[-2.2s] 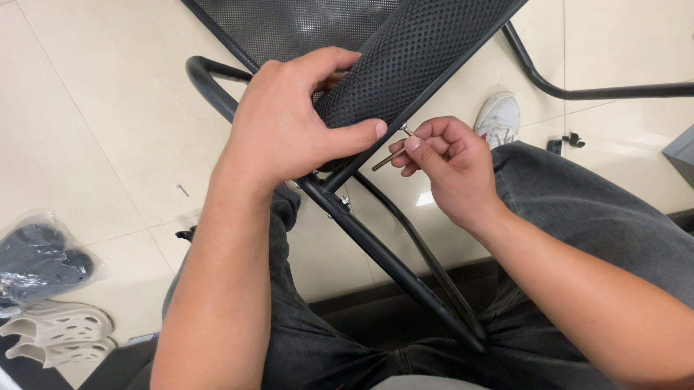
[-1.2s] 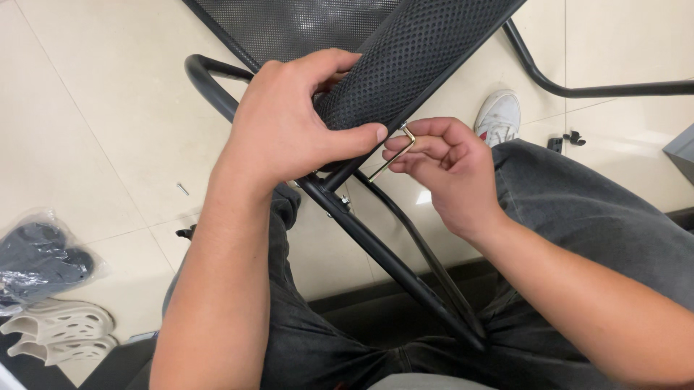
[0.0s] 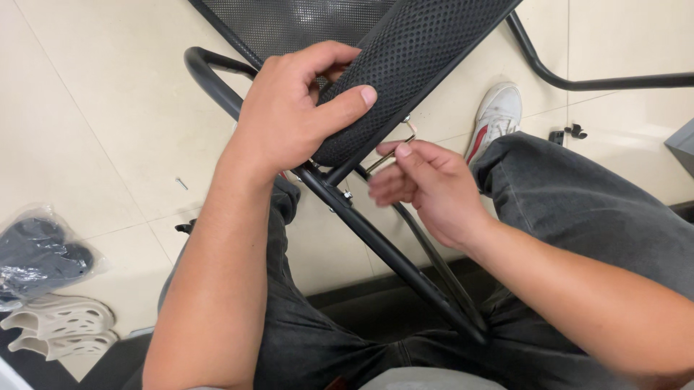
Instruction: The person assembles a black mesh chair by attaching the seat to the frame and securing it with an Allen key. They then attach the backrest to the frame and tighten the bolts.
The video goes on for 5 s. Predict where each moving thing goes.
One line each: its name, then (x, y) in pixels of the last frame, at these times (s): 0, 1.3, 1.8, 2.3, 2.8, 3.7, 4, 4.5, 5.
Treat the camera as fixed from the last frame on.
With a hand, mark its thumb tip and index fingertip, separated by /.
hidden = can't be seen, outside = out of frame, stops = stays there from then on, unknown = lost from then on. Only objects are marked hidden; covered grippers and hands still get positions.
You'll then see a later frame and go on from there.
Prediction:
metal Allen key: (391, 152) (434, 116) (400, 131) (425, 138) (437, 128) (404, 148) (397, 154) (415, 148) (455, 94)
left hand: (371, 97)/(359, 61) (367, 89)/(359, 87) (364, 87)/(356, 83) (366, 113)/(367, 80) (373, 167)/(331, 63) (375, 157)/(354, 69) (371, 155)/(351, 70) (377, 171)/(363, 74) (365, 35)/(368, 81)
right hand: (406, 147)/(385, 151) (431, 108)/(424, 112) (400, 143)/(401, 134) (411, 158)/(418, 150) (425, 139)/(434, 129) (419, 136)/(424, 129) (418, 125)/(422, 130) (414, 148)/(422, 123) (431, 109)/(472, 61)

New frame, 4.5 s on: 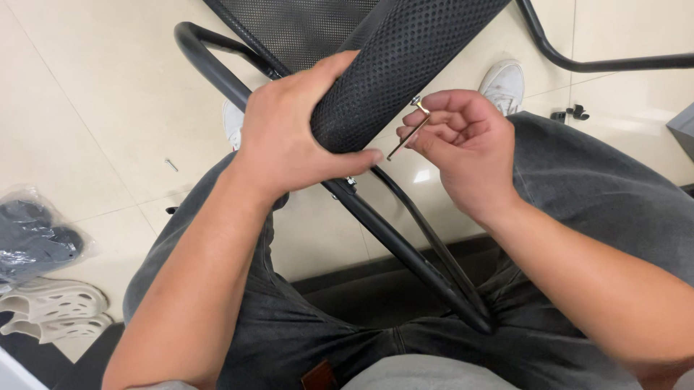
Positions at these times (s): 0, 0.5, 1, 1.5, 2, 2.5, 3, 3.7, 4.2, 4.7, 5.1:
metal Allen key: (412, 132) (453, 75) (435, 100) (407, 142) (425, 119) (425, 115) (403, 140) (404, 143) (445, 97) (419, 111) (435, 103)
left hand: (374, 157)/(357, 54) (359, 12)/(363, 63) (362, 31)/(367, 68) (362, 35)/(355, 73) (367, 35)/(347, 73) (366, 34)/(358, 66) (368, 32)/(350, 67) (367, 33)/(347, 69) (369, 30)/(353, 65) stops
right hand: (412, 132)/(420, 106) (428, 91)/(470, 40) (420, 119)/(442, 77) (394, 168)/(390, 163) (411, 132)/(440, 124) (435, 90)/(437, 81) (391, 174)/(387, 148) (394, 143)/(422, 124) (439, 84)/(433, 89) (425, 103)/(433, 85) (418, 120)/(440, 85)

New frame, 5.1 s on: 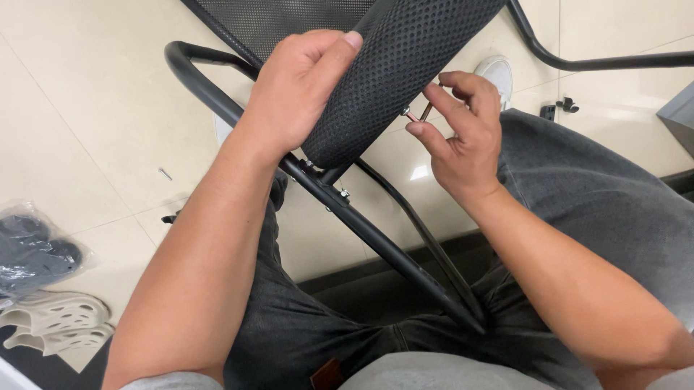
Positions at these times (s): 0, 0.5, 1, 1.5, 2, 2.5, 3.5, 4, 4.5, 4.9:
metal Allen key: (427, 109) (406, 146) (404, 142) (414, 123) (421, 110) (415, 120) (409, 139) (405, 146) (422, 110) (414, 118)
right hand: (411, 126)/(432, 91) (424, 118)/(404, 147) (385, 173)/(387, 144) (401, 132)/(426, 125) (441, 72)/(424, 83) (420, 127)/(414, 98) (411, 158)/(409, 124) (384, 154)/(411, 126) (431, 81)/(419, 97) (425, 101)/(419, 93)

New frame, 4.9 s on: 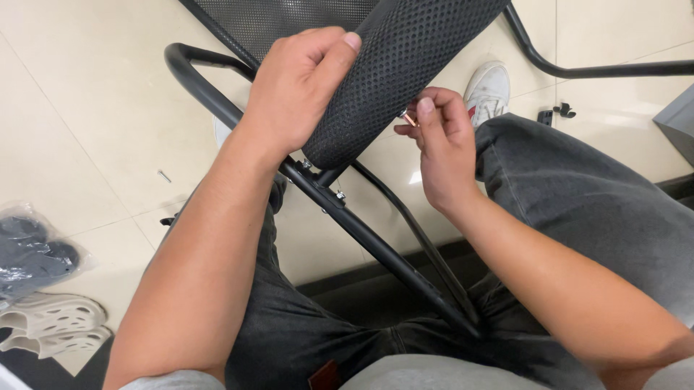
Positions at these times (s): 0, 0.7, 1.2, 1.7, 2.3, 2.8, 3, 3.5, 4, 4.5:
metal Allen key: (412, 121) (391, 142) (411, 140) (415, 140) (417, 115) (417, 119) (428, 107) (412, 115) (406, 146) (381, 185)
silver bolt: (403, 113) (403, 112) (401, 117) (406, 120) (404, 116) (405, 115) (405, 118) (405, 116) (408, 115) (438, 105)
left hand: (354, 39)/(332, 69) (356, 34)/(335, 66) (359, 35)/(338, 67) (357, 38)/(336, 70) (356, 38)/(337, 66) (356, 37)/(333, 63) (359, 39)/(337, 62) (357, 37)/(336, 65) (354, 34)/(328, 63) (306, 18)/(312, 30)
right hand: (423, 104)/(418, 97) (414, 113)/(390, 142) (391, 151)/(400, 152) (399, 143)/(416, 132) (427, 86)/(419, 98) (413, 116)/(421, 97) (406, 125)/(427, 101) (401, 117)/(412, 112) (422, 108)/(406, 141) (389, 150)/(378, 175)

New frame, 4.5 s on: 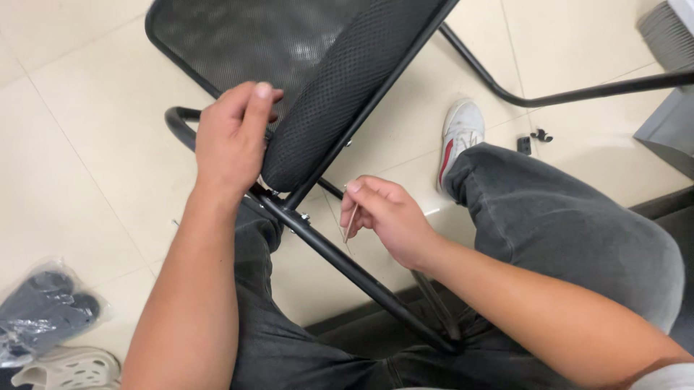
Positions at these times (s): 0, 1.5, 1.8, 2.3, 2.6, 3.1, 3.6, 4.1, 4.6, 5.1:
black mesh chair: (352, 92) (413, 61) (413, 61) (413, 61) (413, 61) (413, 61) (428, 41) outside outside outside
metal Allen key: (351, 216) (277, 271) (191, 290) (187, 273) (177, 257) (337, 366) (514, 301) (538, 147) (558, 20) (457, 217)
silver bolt: (176, 223) (176, 223) (176, 223) (150, 240) (142, 222) outside hidden hidden hidden hidden
left hand: (269, 86)/(279, 93) (248, 302)/(244, 297) (193, 281)/(198, 285) (196, 230)/(189, 233) (186, 212)/(186, 215) (276, 370)/(279, 354) (454, 321)/(399, 279) (354, 267)/(309, 244) (160, 167)/(130, 146) outside
right hand: (355, 184)/(348, 207) (261, 298)/(287, 276) (181, 306)/(208, 290) (178, 287)/(198, 280) (163, 270)/(169, 261) (307, 360)/(289, 317) (496, 290)/(478, 269) outside (521, 42)/(535, 58) (430, 208)/(428, 235)

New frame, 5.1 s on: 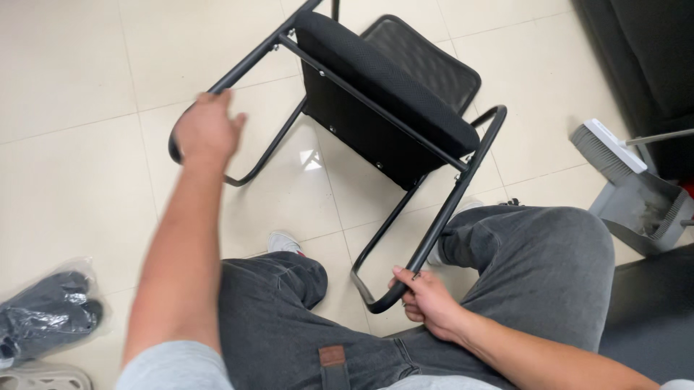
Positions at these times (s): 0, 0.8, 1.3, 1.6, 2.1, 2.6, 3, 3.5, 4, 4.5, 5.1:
black mesh chair: (380, 108) (343, 127) (357, 134) (353, 141) (347, 149) (347, 149) (356, 161) (355, 167) (356, 172) (350, 177) (361, 177)
metal Allen key: (415, 276) (463, 145) (461, 179) (491, 168) (365, 247) (445, 180) (411, 167) (413, 163) (415, 157) (411, 160) (429, 158)
left hand: (244, 115)/(228, 92) (302, 327)/(296, 316) (263, 306)/(262, 294) (285, 280)/(276, 257) (363, 214)/(374, 212) (373, 209)/(379, 203) (369, 210)/(372, 209) (376, 203)/(377, 205) (377, 200)/(372, 204) (374, 196)/(370, 200) (373, 188)/(374, 192)
right hand: (396, 268)/(394, 288) (450, 140)/(461, 133) (448, 171)/(456, 169) (461, 167)/(438, 165) (363, 220)/(351, 203) (417, 187)/(426, 168) (415, 164)/(423, 179) (402, 172)/(429, 179) (403, 167)/(428, 176) (397, 176)/(425, 174) (413, 177)/(436, 158)

